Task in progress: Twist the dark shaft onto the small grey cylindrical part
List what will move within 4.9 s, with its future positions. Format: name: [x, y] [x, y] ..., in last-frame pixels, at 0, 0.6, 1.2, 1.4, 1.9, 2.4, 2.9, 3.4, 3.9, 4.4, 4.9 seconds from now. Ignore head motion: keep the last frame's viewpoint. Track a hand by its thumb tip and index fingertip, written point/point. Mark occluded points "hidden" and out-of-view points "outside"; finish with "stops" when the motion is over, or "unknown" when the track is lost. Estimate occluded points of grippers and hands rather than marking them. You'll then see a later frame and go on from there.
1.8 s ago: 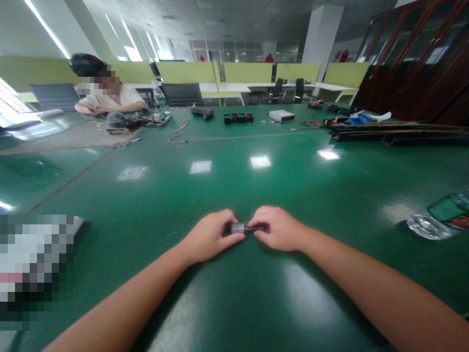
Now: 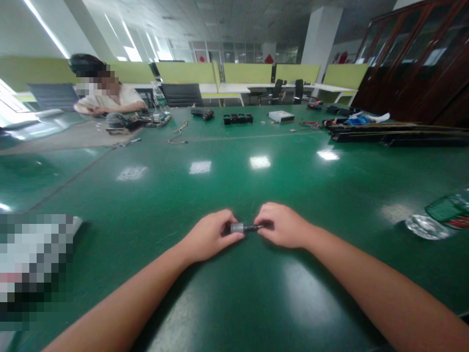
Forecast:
right hand: [260, 230]/[256, 230] [264, 230]/[259, 229] [270, 228]/[265, 227] [269, 229]/[264, 228] [261, 234]/[249, 222] [252, 232]/[246, 230] [252, 232]/[246, 231] [255, 233]/[248, 233] [256, 233]/[250, 233] [258, 233]/[252, 233] [260, 233]/[254, 232]

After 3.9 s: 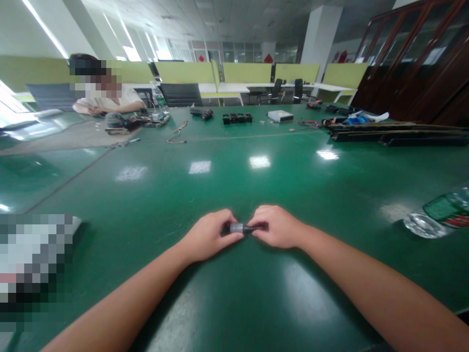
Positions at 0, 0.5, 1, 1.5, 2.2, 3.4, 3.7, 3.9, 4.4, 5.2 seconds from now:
right hand: [255, 233]/[248, 233] [256, 233]/[250, 233] [258, 233]/[252, 232] [259, 233]/[254, 231] [261, 232]/[256, 231] [269, 229]/[264, 228] [267, 229]/[262, 229] [261, 229]/[253, 225] [256, 234]/[248, 226] [251, 231]/[245, 230]

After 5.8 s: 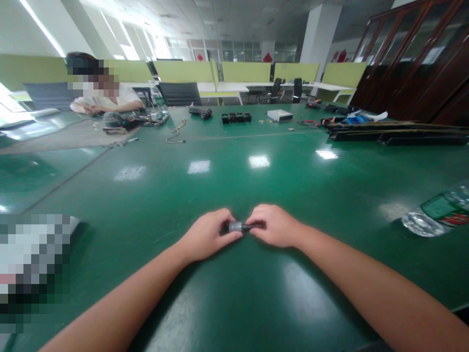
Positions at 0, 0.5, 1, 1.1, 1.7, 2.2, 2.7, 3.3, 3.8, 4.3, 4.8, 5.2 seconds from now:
right hand: [252, 231]/[246, 230] [253, 231]/[247, 230] [255, 231]/[250, 230] [255, 231]/[250, 230] [257, 231]/[252, 230] [257, 231]/[252, 230] [260, 230]/[255, 230] [262, 229]/[257, 228] [267, 228]/[261, 228] [264, 229]/[258, 229] [260, 232]/[246, 218] [253, 235]/[246, 225]

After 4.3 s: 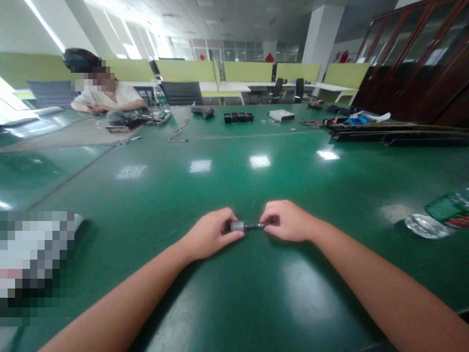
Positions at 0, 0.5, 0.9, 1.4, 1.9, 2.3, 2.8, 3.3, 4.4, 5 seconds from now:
right hand: [267, 228]/[261, 228] [263, 231]/[249, 217] [256, 234]/[249, 224] [251, 230]/[247, 228] [254, 230]/[249, 229] [254, 230]/[249, 230] [255, 230]/[250, 230] [257, 231]/[252, 230] [260, 229]/[256, 229] [262, 229]/[257, 229]

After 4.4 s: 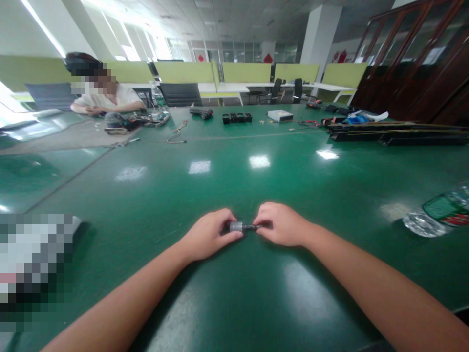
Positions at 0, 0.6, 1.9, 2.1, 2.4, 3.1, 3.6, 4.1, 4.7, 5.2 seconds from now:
right hand: [259, 230]/[254, 229] [260, 230]/[255, 230] [269, 226]/[264, 224] [270, 227]/[265, 226] [262, 229]/[256, 226] [249, 230]/[245, 228] [253, 230]/[246, 229] stops

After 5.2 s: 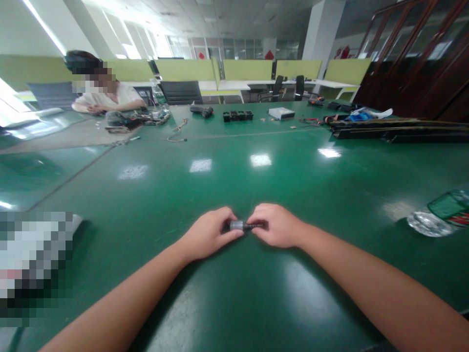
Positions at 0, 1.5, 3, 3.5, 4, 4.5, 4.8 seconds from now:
right hand: [255, 230]/[249, 230] [254, 231]/[250, 229] [260, 229]/[255, 228] [260, 229]/[257, 228] [262, 228]/[260, 227] stops

